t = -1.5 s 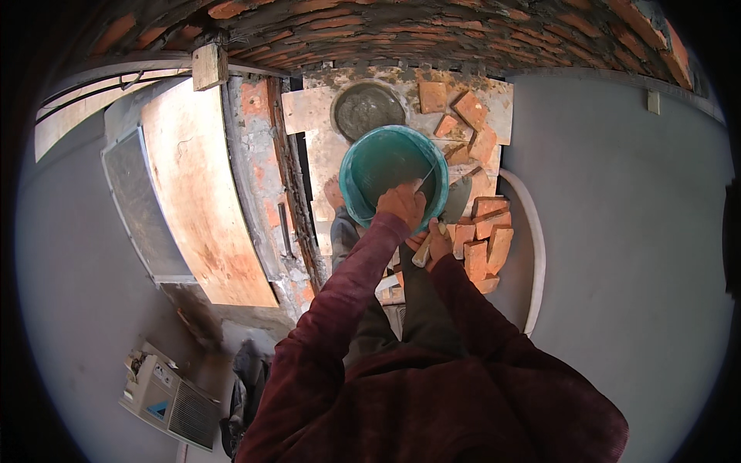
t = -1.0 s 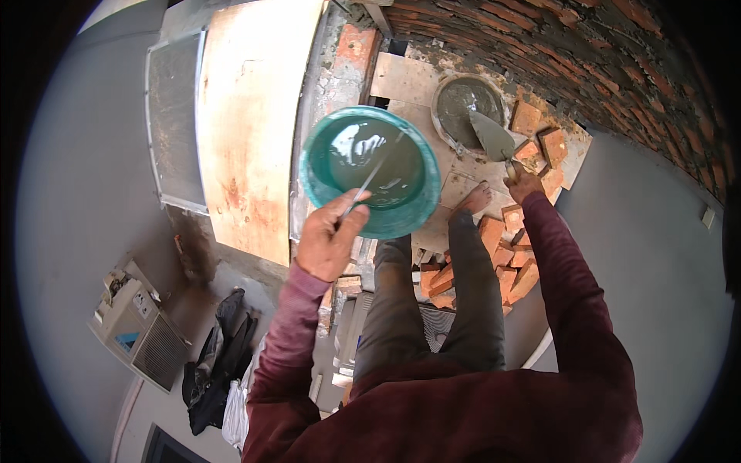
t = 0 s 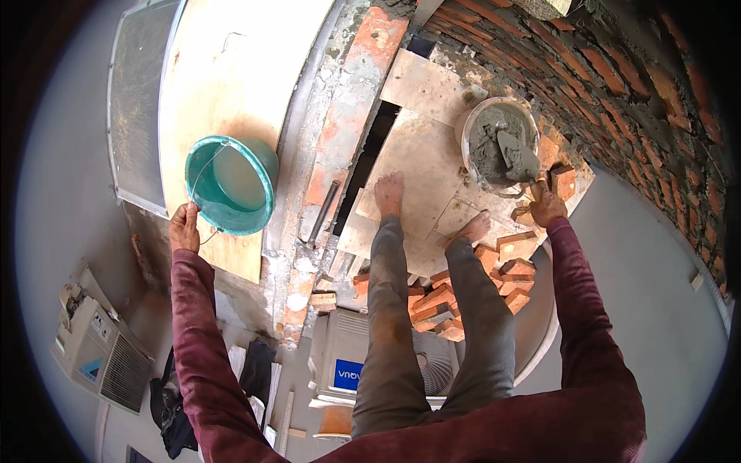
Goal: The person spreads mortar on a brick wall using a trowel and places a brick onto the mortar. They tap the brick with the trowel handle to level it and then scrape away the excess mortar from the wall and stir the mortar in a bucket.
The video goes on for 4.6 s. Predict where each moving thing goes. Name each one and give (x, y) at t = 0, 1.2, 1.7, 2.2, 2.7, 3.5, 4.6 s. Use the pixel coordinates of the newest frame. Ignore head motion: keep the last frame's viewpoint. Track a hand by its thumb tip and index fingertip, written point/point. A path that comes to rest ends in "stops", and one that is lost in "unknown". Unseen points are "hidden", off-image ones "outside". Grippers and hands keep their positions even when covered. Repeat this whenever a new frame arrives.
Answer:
trowel with wooden handle: (528, 171) (525, 167) (491, 163) (510, 150) (494, 156) (482, 159) (495, 156)
left hand: (190, 205)/(198, 211) (423, 324)/(410, 307) stops
right hand: (530, 202)/(534, 184) (535, 174)/(535, 161) (484, 156)/(478, 159) (511, 168)/(514, 166) (489, 174)/(493, 164) (475, 167)/(471, 167) (485, 164)/(490, 168)

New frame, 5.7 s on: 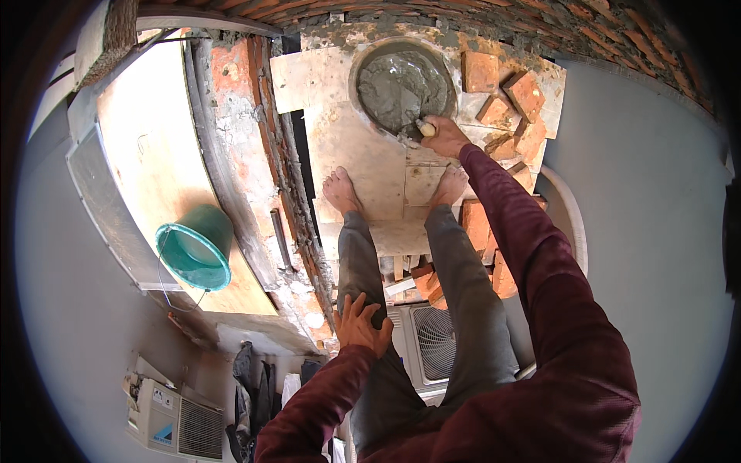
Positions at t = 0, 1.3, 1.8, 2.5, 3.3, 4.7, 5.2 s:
trowel with wooden handle: (417, 122) hidden hidden hidden (447, 118) (413, 115) (438, 121)
left hand: (387, 323)/(376, 307) (283, 306)/(269, 284) (332, 325)/(316, 306) (377, 308)/(369, 289) (388, 337)/(378, 316) (400, 326)/(390, 309) (398, 327)/(390, 309)

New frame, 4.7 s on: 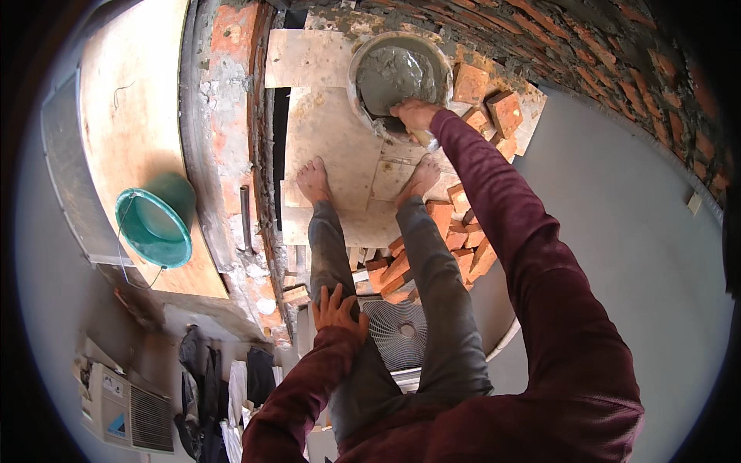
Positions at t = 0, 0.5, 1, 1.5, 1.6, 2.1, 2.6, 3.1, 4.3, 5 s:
trowel with wooden handle: (399, 115) (420, 123) (395, 121) (405, 117) (422, 131) (657, 327) hidden (705, 241) (714, 224) (503, 170)
left hand: (363, 317)/(353, 299) (361, 317)/(353, 299) (354, 322)/(346, 304) (338, 319)/(333, 300) (330, 311)/(325, 289) (287, 277)/(277, 245) (261, 272)/(259, 253) (282, 296)/(278, 276) (316, 307)/(314, 293) (378, 342)/(350, 308)
right hand: (399, 121)/(401, 121) (434, 129)/(433, 121) (399, 138)/(401, 122) (414, 142)/(415, 123) (428, 166)/(431, 145) (633, 367)/(633, 332) unknown

